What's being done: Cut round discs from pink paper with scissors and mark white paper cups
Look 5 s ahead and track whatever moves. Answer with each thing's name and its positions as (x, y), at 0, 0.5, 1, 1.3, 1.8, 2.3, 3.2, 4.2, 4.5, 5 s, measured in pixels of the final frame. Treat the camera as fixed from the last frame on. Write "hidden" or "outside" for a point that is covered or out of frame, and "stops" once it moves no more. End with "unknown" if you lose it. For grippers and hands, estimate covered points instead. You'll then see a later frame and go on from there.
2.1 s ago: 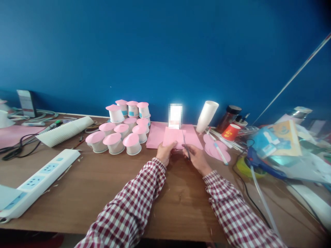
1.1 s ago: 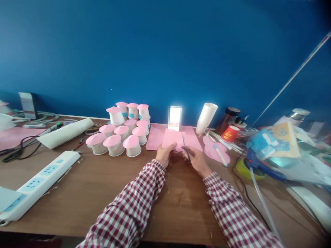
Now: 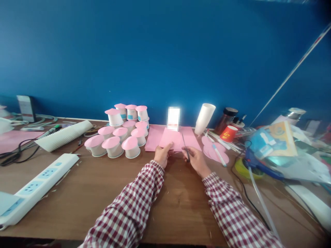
small pink paper piece: (172, 139) (173, 139) (173, 139) (172, 139) (166, 135) (170, 136) (172, 137) (170, 135) (168, 135) (167, 134)

